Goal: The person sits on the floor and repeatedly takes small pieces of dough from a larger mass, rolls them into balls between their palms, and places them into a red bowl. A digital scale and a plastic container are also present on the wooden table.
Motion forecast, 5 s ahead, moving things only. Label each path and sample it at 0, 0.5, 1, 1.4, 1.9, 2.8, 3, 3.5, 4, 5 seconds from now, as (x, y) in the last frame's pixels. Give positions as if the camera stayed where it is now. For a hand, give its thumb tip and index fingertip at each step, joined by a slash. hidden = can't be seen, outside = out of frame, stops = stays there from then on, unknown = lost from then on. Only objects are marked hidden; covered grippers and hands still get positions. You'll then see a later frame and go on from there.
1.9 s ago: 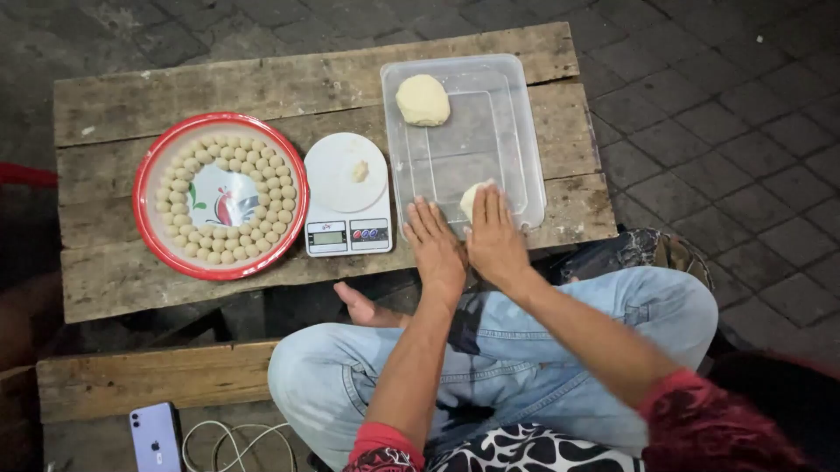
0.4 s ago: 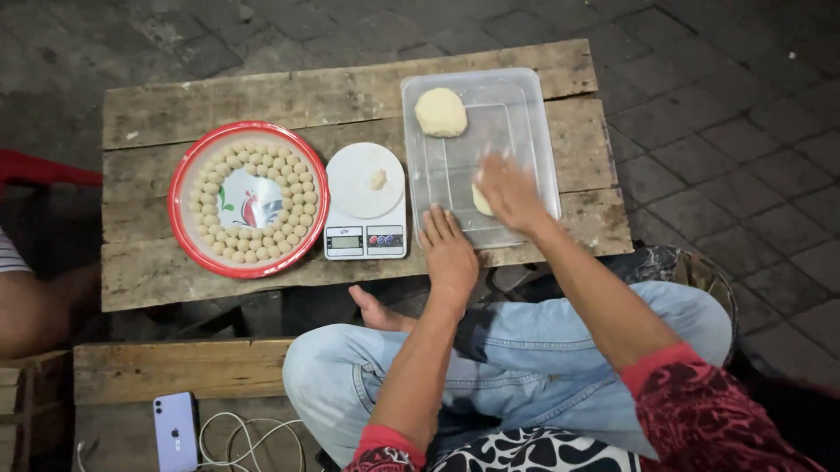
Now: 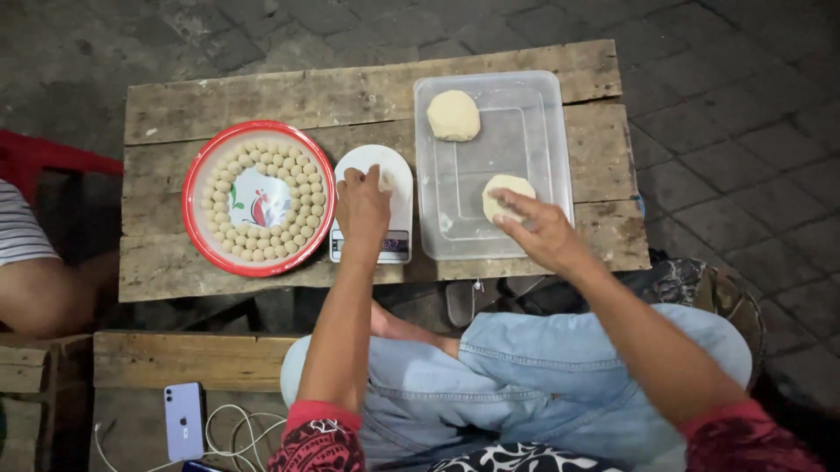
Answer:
small dough piece: (386, 181) (415, 189) (417, 191) (442, 192) (486, 191) (492, 190) (490, 190) (490, 199) (495, 194) (500, 196)
left hand: (387, 195)/(375, 169) (422, 191)/(406, 163) (414, 196)/(411, 185) (442, 196)/(443, 184) (490, 197)/(484, 179) (491, 184)/(488, 177) (489, 183)/(483, 175) (486, 184)/(489, 194) (491, 188)/(486, 179) (500, 182)/(497, 190)
right hand: (494, 223)/(494, 194) (478, 207)/(476, 186) (481, 205)/(478, 191) (478, 206)/(479, 183) (494, 190)/(492, 182) (498, 195)/(498, 181) (497, 195)/(500, 183) (494, 195)/(497, 182) (505, 189)/(500, 192) (493, 197)/(498, 186)

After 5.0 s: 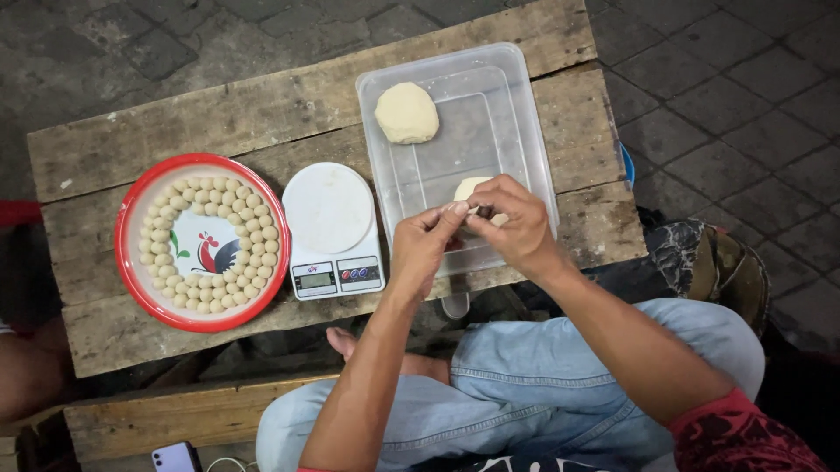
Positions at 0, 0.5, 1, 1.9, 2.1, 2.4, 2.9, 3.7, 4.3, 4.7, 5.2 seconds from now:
small dough piece: (471, 208) (457, 208) (461, 207) (471, 200) (468, 205) (468, 218) (473, 204) (471, 214) (466, 208) (477, 234) (465, 207)
left hand: (467, 201)/(466, 205) (461, 210)/(453, 202) (462, 205)/(456, 201) (474, 211)/(464, 197) (463, 205)/(465, 201) (457, 213)/(468, 223) (461, 200)/(470, 198) (463, 205)/(463, 201) (462, 213)/(450, 190) (474, 243)/(474, 216) (461, 206)/(461, 202)
right hand: (463, 216)/(466, 204) (463, 220)/(464, 197) (464, 221)/(466, 202) (480, 198)/(483, 196) (478, 203)/(481, 204) (468, 225)/(467, 206) (474, 206)/(481, 198) (478, 213)/(480, 216) (473, 207)/(475, 204) (480, 224)/(482, 234) (468, 216)/(469, 204)

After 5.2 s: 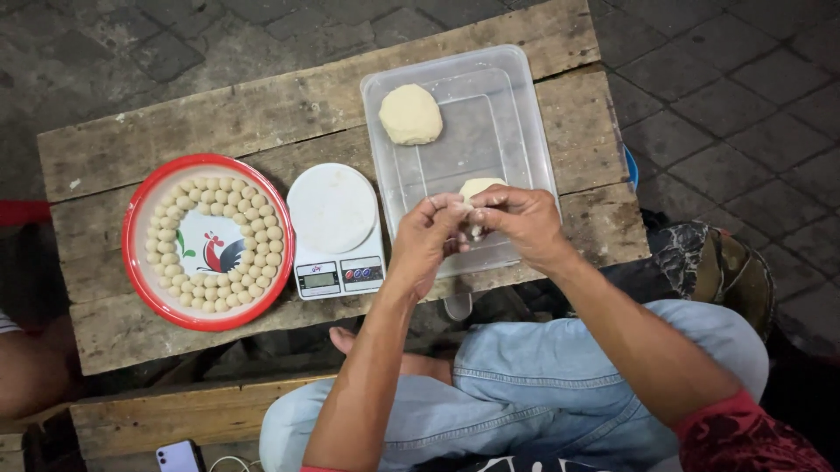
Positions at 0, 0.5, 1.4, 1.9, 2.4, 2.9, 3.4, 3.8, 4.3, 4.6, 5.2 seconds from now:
left hand: (464, 206)/(464, 202) (504, 238)/(524, 230) (432, 222)/(491, 192) (445, 221)/(504, 199) (482, 234)/(495, 201) (498, 247)/(483, 198) (475, 222)/(498, 210) (478, 242)/(488, 235) (495, 245)/(527, 245) (469, 230)/(493, 220) (469, 255)/(482, 231)
right hand: (471, 216)/(471, 204) (475, 248)/(453, 192) (479, 287)/(467, 203) (471, 277)/(460, 204) (473, 265)/(452, 198) (466, 271)/(453, 191) (464, 258)/(449, 183) (471, 268)/(451, 191) (475, 271)/(452, 194) (449, 337)/(419, 263) (472, 278)/(448, 202)

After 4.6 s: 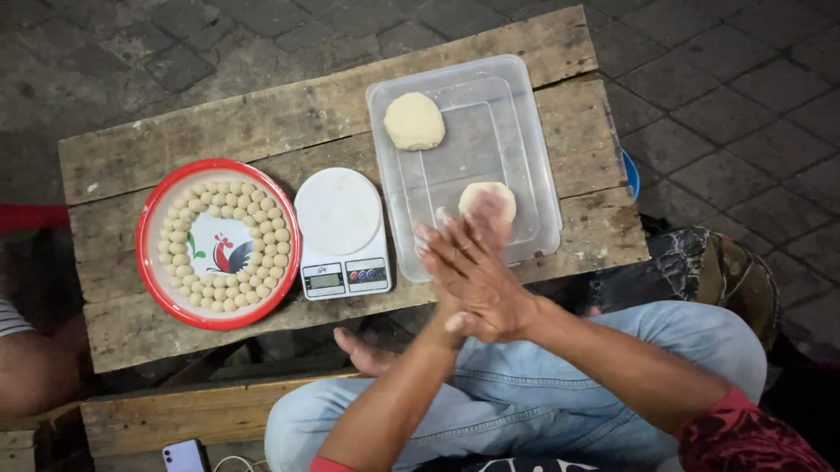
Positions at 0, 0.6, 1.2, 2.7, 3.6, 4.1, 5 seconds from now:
small dough piece: hidden hidden hidden (470, 262) (423, 356) (300, 315) (184, 215)
left hand: (469, 230)/(493, 221) (469, 253)/(482, 230) (416, 213)/(487, 188) (488, 259)/(486, 248) (438, 357)/(428, 331) (318, 315)/(298, 290) (193, 214)/(183, 205)
right hand: (449, 332)/(421, 259) (471, 275)/(449, 201) (456, 274)/(442, 202) (577, 230)/(606, 185) (741, 414)/(745, 384) (638, 337)/(631, 317) (609, 278)/(611, 270)

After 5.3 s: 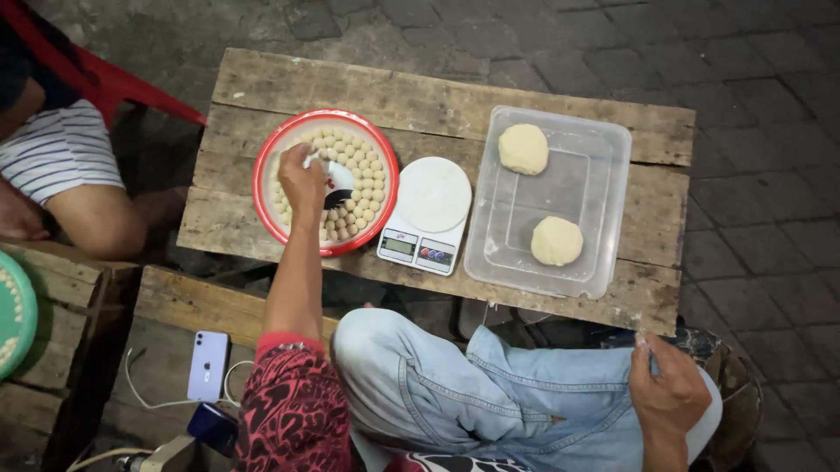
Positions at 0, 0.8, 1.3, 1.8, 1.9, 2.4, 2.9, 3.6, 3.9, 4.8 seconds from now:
small dough piece: hidden hidden hidden (560, 287) (563, 290) (569, 278) (507, 241) (464, 201) (441, 196) (576, 293)
left hand: (312, 161)/(309, 146) (538, 285)/(546, 248) (538, 288)/(570, 260) (540, 301)/(560, 258) (539, 301)/(560, 257) (560, 295)/(566, 260) (526, 245)/(524, 237) (465, 209)/(461, 197) (427, 203)/(422, 185) (586, 300)/(578, 288)
right hand: (645, 342)/(647, 336) (553, 268)/(580, 253) (561, 267)/(568, 263) (556, 286)/(563, 281) (559, 291)/(565, 284) (610, 290)/(583, 276) (613, 298)/(582, 273) (615, 293)/(588, 272) (605, 293)/(583, 275) (579, 304)/(587, 294)

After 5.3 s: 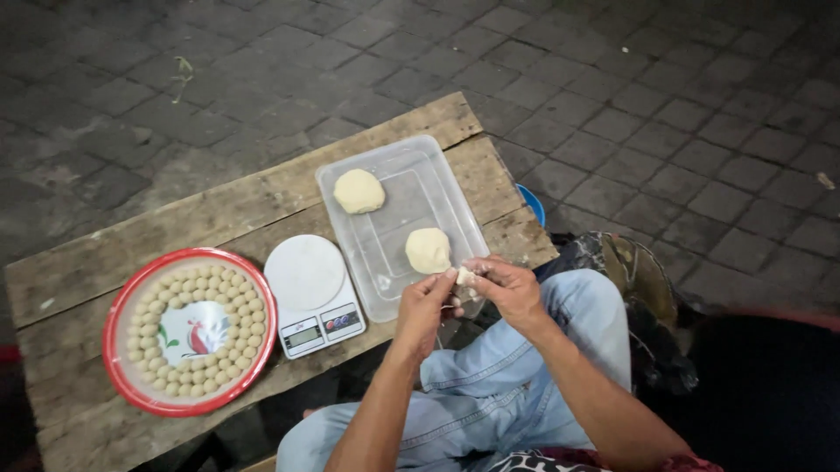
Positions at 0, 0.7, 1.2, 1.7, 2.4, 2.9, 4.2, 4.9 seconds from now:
small dough piece: (465, 275) (461, 279) (459, 272) (459, 268) (434, 268) hidden hidden hidden
left hand: (459, 273)/(462, 276) (459, 275)/(458, 274) (459, 277)/(454, 268) (452, 267)/(456, 268) (434, 264)/(439, 255) (428, 304)/(421, 265) (379, 270)/(417, 244) (350, 268)/(382, 236)
right hand: (469, 278)/(472, 265) (461, 286)/(459, 278) (469, 276)/(469, 264) (465, 272)/(470, 259) (455, 275)/(458, 241) (429, 290)/(412, 239) (412, 335)/(397, 262) (389, 320)/(364, 269)

